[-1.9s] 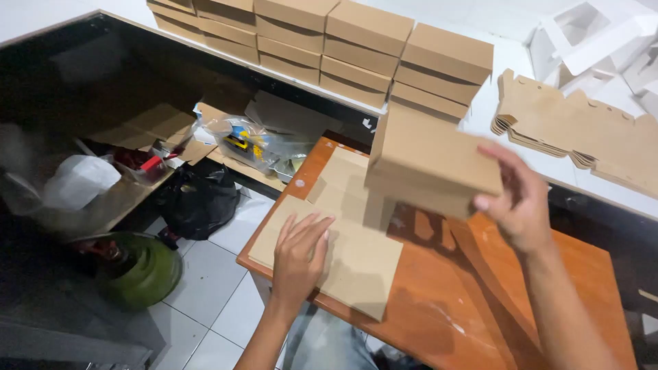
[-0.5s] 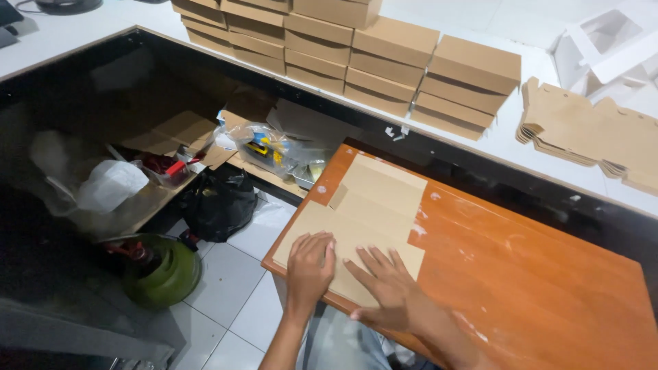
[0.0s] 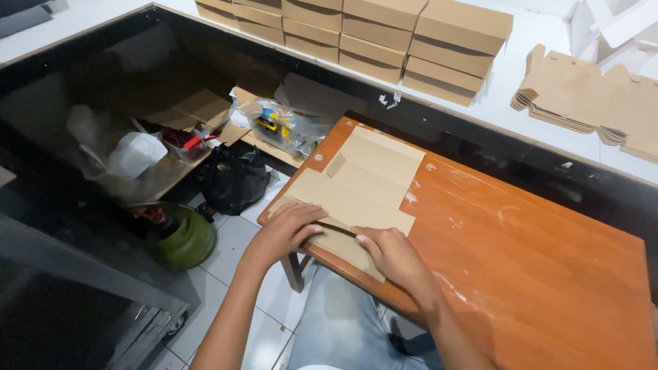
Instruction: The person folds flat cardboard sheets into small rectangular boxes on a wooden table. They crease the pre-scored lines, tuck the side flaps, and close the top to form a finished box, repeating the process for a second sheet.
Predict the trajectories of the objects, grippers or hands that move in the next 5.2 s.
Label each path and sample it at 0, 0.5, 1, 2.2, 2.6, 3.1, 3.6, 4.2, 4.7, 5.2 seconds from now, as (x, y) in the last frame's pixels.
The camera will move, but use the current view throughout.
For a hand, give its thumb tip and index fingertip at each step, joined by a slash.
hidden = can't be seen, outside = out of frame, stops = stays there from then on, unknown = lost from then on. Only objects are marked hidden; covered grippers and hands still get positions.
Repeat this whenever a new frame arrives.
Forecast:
flat die-cut cardboard sheet: (355, 197) (364, 188) (365, 189) (507, 277) (504, 278) (492, 268) (488, 286) (485, 272) stops
left hand: (323, 226)/(330, 214) (323, 227)/(326, 211) (338, 256)/(342, 246) (445, 294)/(467, 278) (442, 295)/(461, 274) (461, 289)/(472, 258) (454, 333)/(448, 268) (441, 263)/(454, 234) (459, 268)/(464, 249) (461, 273)/(465, 251)
right hand: (358, 235)/(346, 229) (369, 224)/(362, 225) (389, 210)/(386, 215) (486, 321)/(485, 292) (495, 347)/(521, 315) (443, 333)/(466, 296) outside/(502, 356) (517, 297)/(509, 281) (454, 288)/(464, 263) (473, 290)/(495, 271)

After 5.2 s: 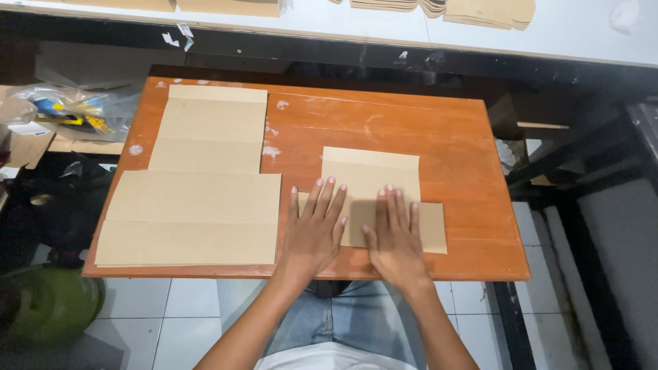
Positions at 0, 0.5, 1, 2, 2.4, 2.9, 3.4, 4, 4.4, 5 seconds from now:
flat die-cut cardboard sheet: (370, 201) (372, 204) (366, 194) (374, 202) (375, 206) (371, 206) (366, 214) (373, 224) (375, 226) (382, 216)
left hand: (345, 217)/(344, 189) (358, 246)/(343, 205) (347, 263)/(345, 213) (370, 264)/(372, 229) (365, 247)/(364, 222) (367, 139)/(352, 118) (352, 121)/(343, 123) (344, 138)/(338, 134) (350, 127)/(327, 132) (359, 148)/(348, 135)
right hand: (365, 223)/(378, 193) (398, 245)/(398, 199) (388, 274)/(392, 248) (364, 129)/(372, 95) (367, 148)/(367, 131) (382, 137)/(372, 133) (383, 130)/(381, 129) (382, 141)/(380, 115) (380, 148)/(382, 150) (394, 137)/(393, 132)

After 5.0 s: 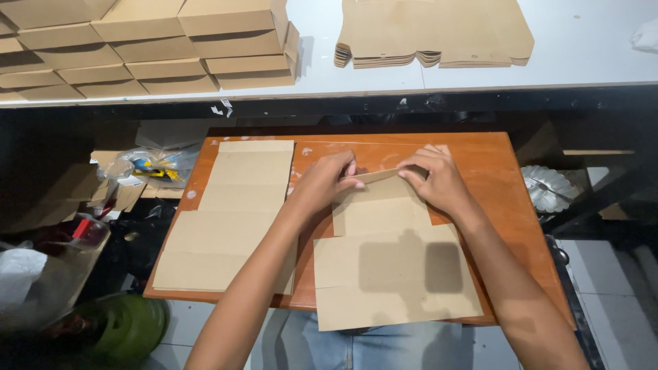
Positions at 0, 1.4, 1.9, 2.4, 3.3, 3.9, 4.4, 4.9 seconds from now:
flat die-cut cardboard sheet: (389, 251) (375, 251) (374, 253) (371, 251) (374, 254) (366, 241) (368, 239) (372, 236)
left hand: (362, 187)/(351, 176) (347, 218)/(351, 194) (345, 220)/(348, 196) (359, 222)/(352, 196) (331, 205)/(337, 191) (305, 308)/(307, 287) (336, 317)/(345, 298) (334, 314)/(330, 290)
right hand: (399, 175)/(398, 170) (353, 217)/(354, 189) (350, 219)/(352, 193) (377, 221)/(380, 194) (399, 215)/(394, 170) (348, 336)/(341, 287) (350, 316)/(365, 263) (353, 315)/(350, 305)

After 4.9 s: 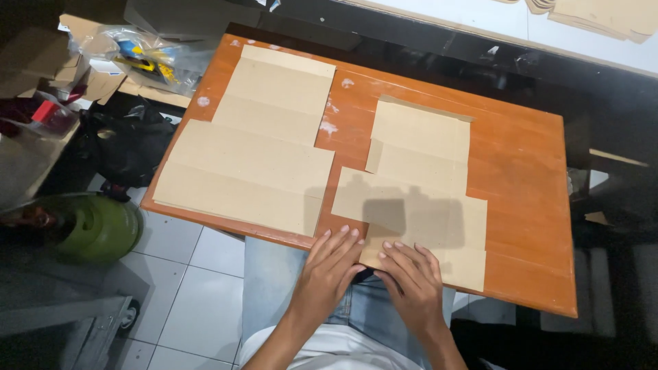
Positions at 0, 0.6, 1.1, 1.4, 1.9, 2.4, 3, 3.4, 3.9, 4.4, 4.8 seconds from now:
flat die-cut cardboard sheet: (419, 195) (418, 196) (416, 195) (416, 196) (412, 212) (416, 206) stops
left hand: (362, 266)/(364, 242) (367, 265)/(367, 249) (354, 266)/(371, 264) (338, 267)/(352, 270) (377, 268)/(360, 225) (366, 254)/(387, 241) (374, 248)/(381, 237) (390, 263)/(378, 225) (388, 257)/(383, 225) (390, 253)/(377, 211) (384, 236)/(380, 224)
right hand: (378, 270)/(379, 260) (364, 272)/(371, 238) (369, 274)/(364, 230) (352, 276)/(364, 230) (394, 278)/(384, 257) (365, 293)/(372, 266) (373, 230)/(367, 204) (372, 223)/(365, 205) (379, 175)/(370, 170) (372, 185)/(371, 173) (373, 200)/(372, 172)

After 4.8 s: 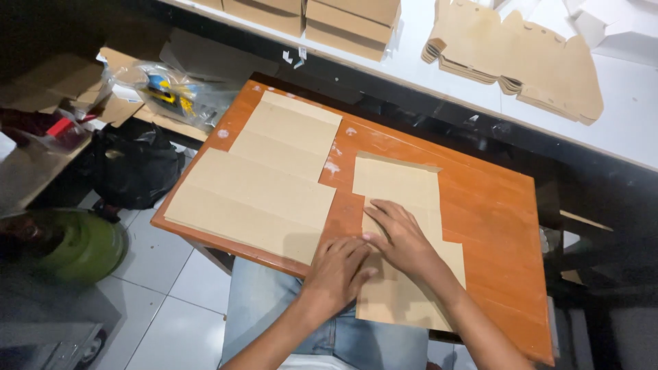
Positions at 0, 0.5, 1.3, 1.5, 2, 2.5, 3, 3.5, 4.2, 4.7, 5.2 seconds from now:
flat die-cut cardboard sheet: (405, 241) (403, 242) (390, 247) (389, 248) (388, 254) (386, 244) (387, 246) (385, 249) (392, 245) (394, 248) (398, 248)
left hand: (374, 267)/(371, 257) (354, 184)/(347, 179) (338, 174)/(340, 149) (355, 171)/(348, 166) (372, 215)/(359, 186) (379, 214)/(360, 184) (379, 212)/(359, 187) (380, 213)/(359, 184) (382, 210)/(360, 184) (385, 213)/(363, 186) (389, 212)/(365, 186)
right hand: (365, 234)/(365, 208) (352, 324)/(354, 279) (372, 324)/(353, 301) (369, 312)/(346, 295) (366, 235)/(355, 229) (354, 180)/(344, 175) (340, 168)/(335, 153) (360, 179)/(347, 162) (408, 185)/(431, 156) (401, 186)/(405, 159) (410, 177)/(404, 157)

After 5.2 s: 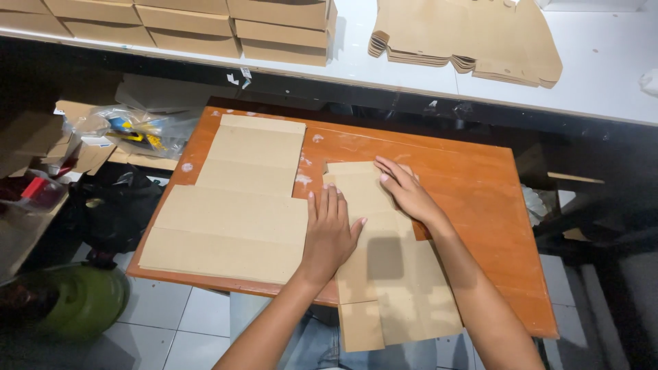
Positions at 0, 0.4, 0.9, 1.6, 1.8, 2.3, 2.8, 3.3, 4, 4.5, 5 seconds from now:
flat die-cut cardboard sheet: (385, 253) (382, 253) (373, 253) (374, 255) (371, 252) (368, 252) (368, 250) (367, 250) (362, 248) (364, 251) (362, 245)
left hand: (367, 218)/(341, 196) (367, 219)/(340, 197) (364, 217)/(339, 197) (362, 217)/(338, 196) (366, 218)/(350, 191) (375, 232)/(382, 217) (372, 234)/(382, 214) (373, 233)/(380, 215) (383, 241)/(378, 216) stops
right hand: (383, 178)/(375, 158) (376, 191)/(371, 180) (371, 244)/(374, 219) (393, 227)/(399, 203) (393, 231)/(386, 219) (395, 264)/(392, 247) (412, 263)/(448, 227) (399, 253)/(390, 264) (405, 296)/(399, 266) (430, 322)/(476, 284) (446, 312)/(463, 278)

